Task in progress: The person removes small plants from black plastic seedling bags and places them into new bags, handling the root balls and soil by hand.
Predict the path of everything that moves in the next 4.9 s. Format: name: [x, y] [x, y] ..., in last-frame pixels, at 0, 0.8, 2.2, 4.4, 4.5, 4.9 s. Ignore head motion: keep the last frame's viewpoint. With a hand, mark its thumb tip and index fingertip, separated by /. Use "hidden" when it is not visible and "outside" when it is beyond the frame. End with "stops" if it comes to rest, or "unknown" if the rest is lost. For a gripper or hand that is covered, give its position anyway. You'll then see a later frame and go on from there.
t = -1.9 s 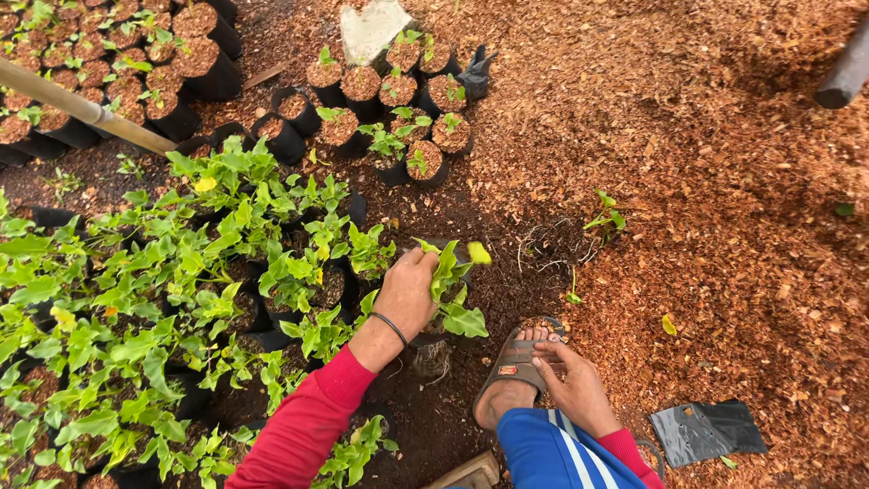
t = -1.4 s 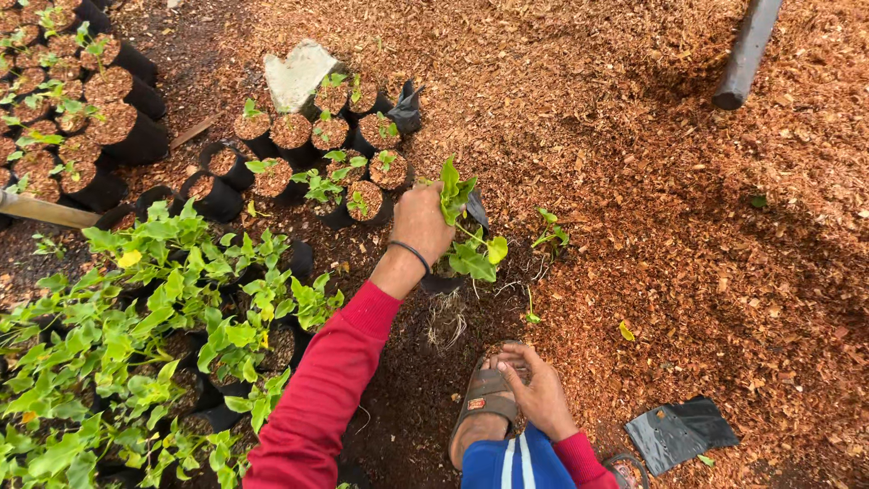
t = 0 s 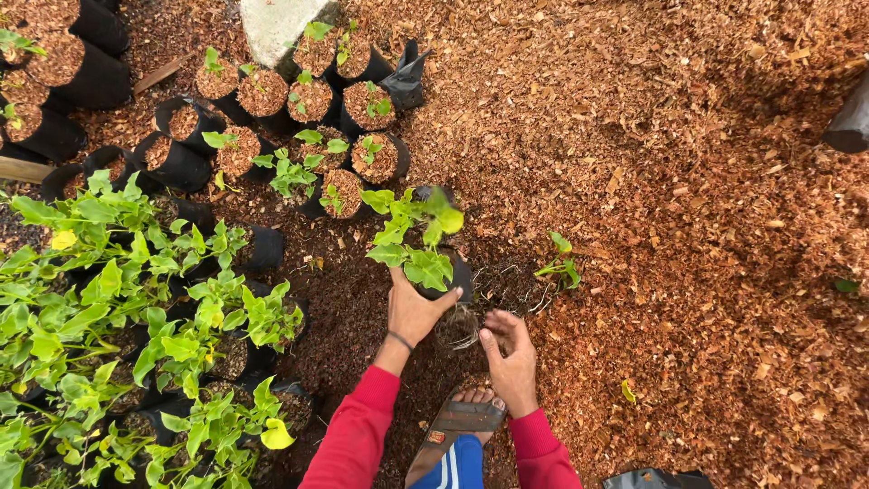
light green seedling with root ball: [418, 244] [543, 278] [395, 365] [401, 367] [414, 382] [425, 417]
black plastic seedling bag: [445, 278] [504, 312] [422, 400] [404, 428] [408, 439] [385, 472]
dark green seedling in black bag: [432, 204] [434, 256] [451, 266] stops
left hand: [462, 298]/[408, 267] [453, 272]/[429, 217] [409, 369]/[437, 394] [376, 439]/[390, 383] [376, 439]/[400, 396] [368, 464]/[402, 411]
right hand: [486, 340]/[495, 321] [503, 327]/[537, 306] [408, 395]/[403, 384] unknown

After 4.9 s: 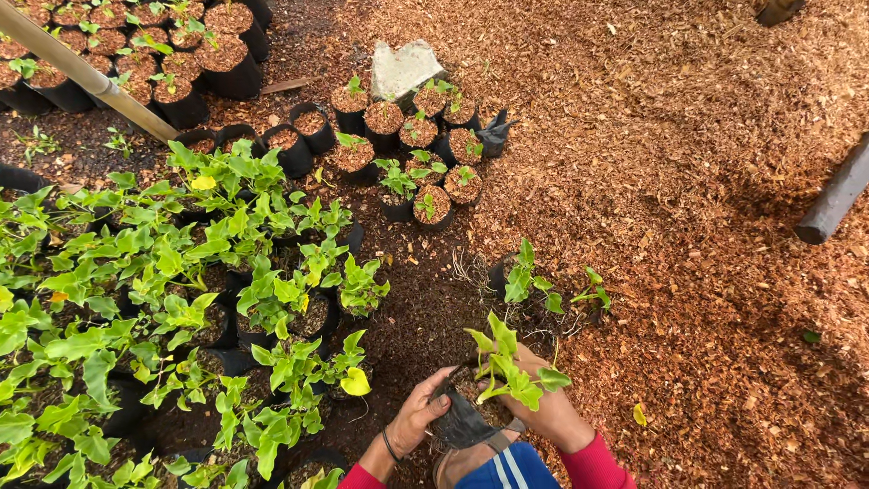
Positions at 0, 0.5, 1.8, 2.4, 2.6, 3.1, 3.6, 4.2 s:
light green seedling with root ball: [505, 372] [512, 373] [495, 362] [539, 367] [547, 373] [552, 385] [563, 385] [567, 386]
black plastic seedling bag: [464, 414] [469, 409] [463, 414] [486, 377] [501, 375] [497, 379] [510, 383] [512, 392]
left hand: [452, 404]/[470, 378] [458, 404]/[466, 375] [445, 394]/[461, 396] [480, 404]/[456, 361] [487, 418]/[470, 376] [465, 407]/[463, 402] [476, 406]/[477, 428] [482, 433]/[475, 438]
right hand: [490, 393]/[480, 386] [489, 382]/[489, 379] [501, 384]/[505, 370] [504, 376]/[502, 366] [513, 382]/[508, 378] [523, 382]/[527, 387] [525, 393]/[520, 391] [529, 390]/[521, 373]

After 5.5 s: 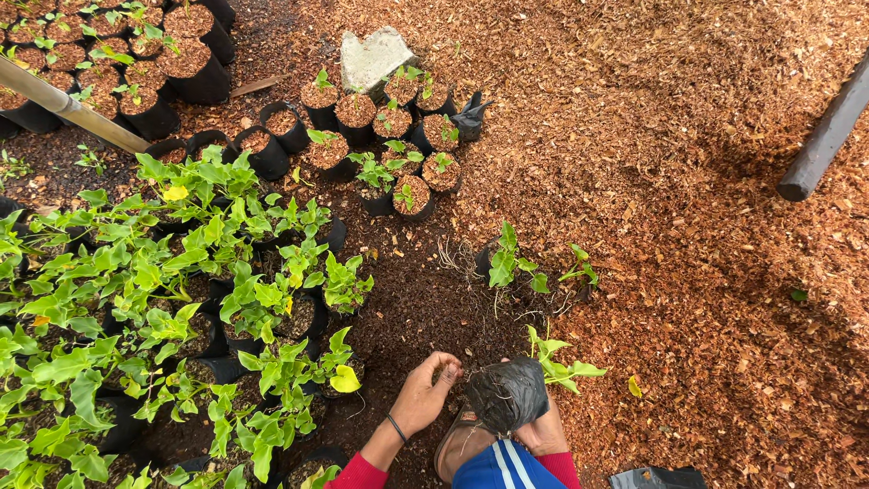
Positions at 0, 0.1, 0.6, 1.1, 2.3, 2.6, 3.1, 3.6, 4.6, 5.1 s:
light green seedling with root ball: [554, 367] [552, 366] [556, 367] [551, 368] [570, 390] [566, 381] [574, 396] [558, 410] [534, 369] [521, 370]
black plastic seedling bag: [509, 393] [505, 396] [504, 391] [501, 392] [523, 369] [511, 366] [522, 378] [503, 385] [482, 388] [474, 396]
left hand: [457, 374]/[462, 379] [468, 381]/[470, 376] [437, 361]/[440, 361] [465, 374]/[467, 385] [454, 376]/[456, 379] [479, 388]/[476, 392] [445, 407]/[453, 411] outside [463, 432]/[477, 369] [447, 434]/[463, 409]
right hand: [528, 381]/[506, 371] [525, 382]/[504, 373] [521, 383]/[505, 371] [526, 380]/[501, 371] [543, 376]/[536, 361] [524, 375]/[522, 361] [540, 388]/[541, 373] [489, 413]/[530, 394] [492, 382]/[487, 375] [489, 387]/[482, 382]

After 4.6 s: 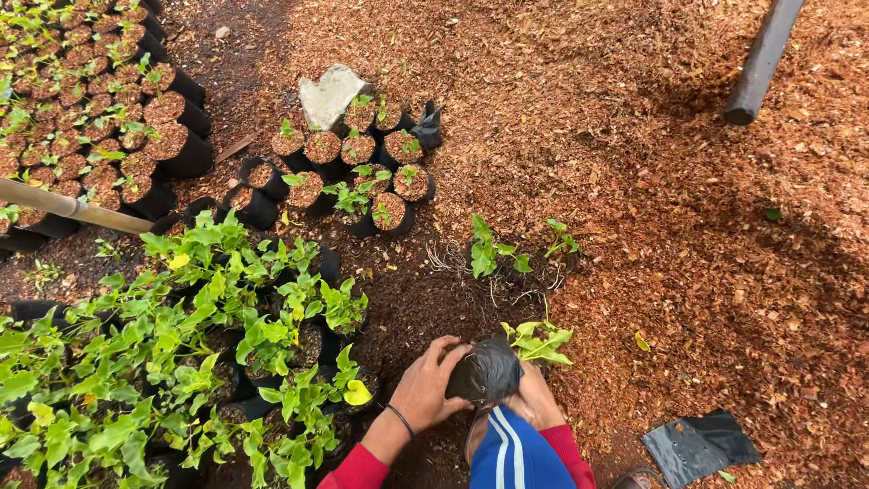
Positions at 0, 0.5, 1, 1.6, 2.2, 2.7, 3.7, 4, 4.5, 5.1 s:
light green seedling with root ball: [535, 345] [522, 355] [511, 358] [508, 343] [494, 344] [506, 349] [438, 336] [438, 353] [443, 439] [443, 439]
black plastic seedling bag: [485, 372] [478, 381] [468, 378] [460, 362] [451, 371] [421, 377] [375, 349] [390, 331] [396, 333] [429, 328]
left hand: [471, 416]/[471, 355] [454, 420]/[463, 394] [445, 409]/[450, 396] [436, 393]/[440, 391] [426, 407]/[433, 405] [386, 413]/[395, 405] [368, 377]/[372, 367] [374, 374]/[391, 368] [376, 368]/[406, 364] [409, 362]/[399, 344]
right hand: [497, 366]/[492, 361] [496, 371]/[490, 368] [481, 373]/[476, 366] [479, 361]/[477, 353] [471, 365]/[465, 361] [507, 364]/[500, 359] [441, 337]/[449, 338] [442, 343]/[457, 331] [425, 350]/[426, 334] [457, 331]/[453, 343]

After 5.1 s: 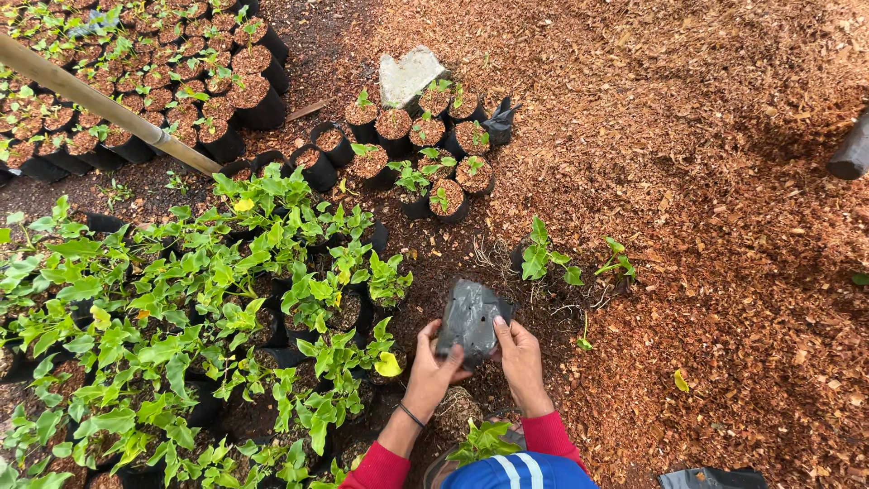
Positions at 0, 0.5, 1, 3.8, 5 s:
light green seedling with root ball: [471, 429] [471, 429] [471, 429] [471, 429] [438, 332]
black plastic seedling bag: [471, 322] [509, 338] [670, 447] hidden hidden
left hand: [448, 350]/[436, 332] [480, 370]/[447, 331] [647, 453]/[654, 423] [411, 470]/[430, 410] [461, 356]/[438, 340]
right hand: [499, 330]/[493, 341] [526, 337]/[515, 332] [687, 464]/[676, 448] outside/[586, 456] [463, 353]/[469, 337]

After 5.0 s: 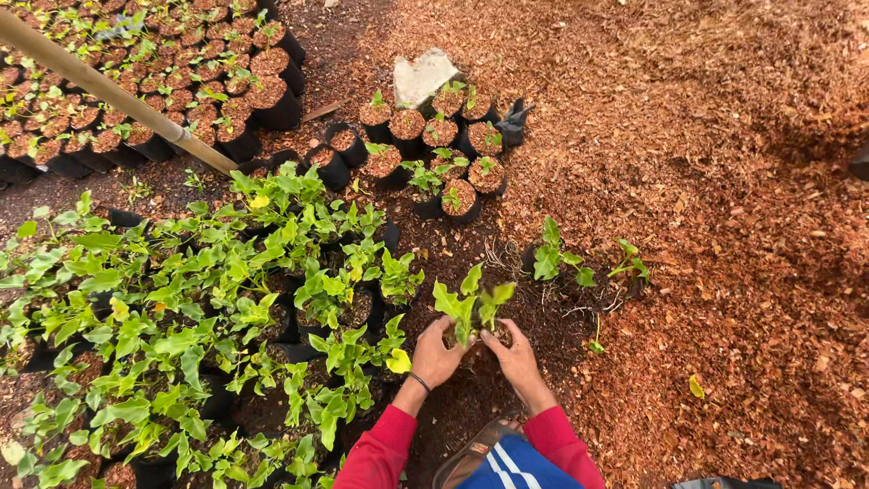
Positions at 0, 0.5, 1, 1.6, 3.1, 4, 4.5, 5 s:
light green seedling with root ball: [462, 315] [424, 302] [423, 319] [443, 313] [423, 327] [396, 339] [385, 346] [384, 346]
small light green seedling: [494, 310] [508, 323] [486, 358] [510, 327] [509, 348] [522, 354] [527, 353] [546, 349]
left hand: [482, 341]/[458, 327] [457, 330]/[452, 325] [458, 332]/[446, 331] [470, 344]/[461, 326] [474, 348]/[475, 329] [457, 324]/[456, 323] [462, 323]/[462, 327] [450, 321]/[435, 321]
right hand: [483, 340]/[488, 325] [475, 337]/[481, 326] [472, 353]/[480, 337] [486, 347]/[487, 335] [481, 364]/[485, 346] [488, 365]/[499, 346] [493, 373]/[498, 364] [502, 370]/[508, 356]

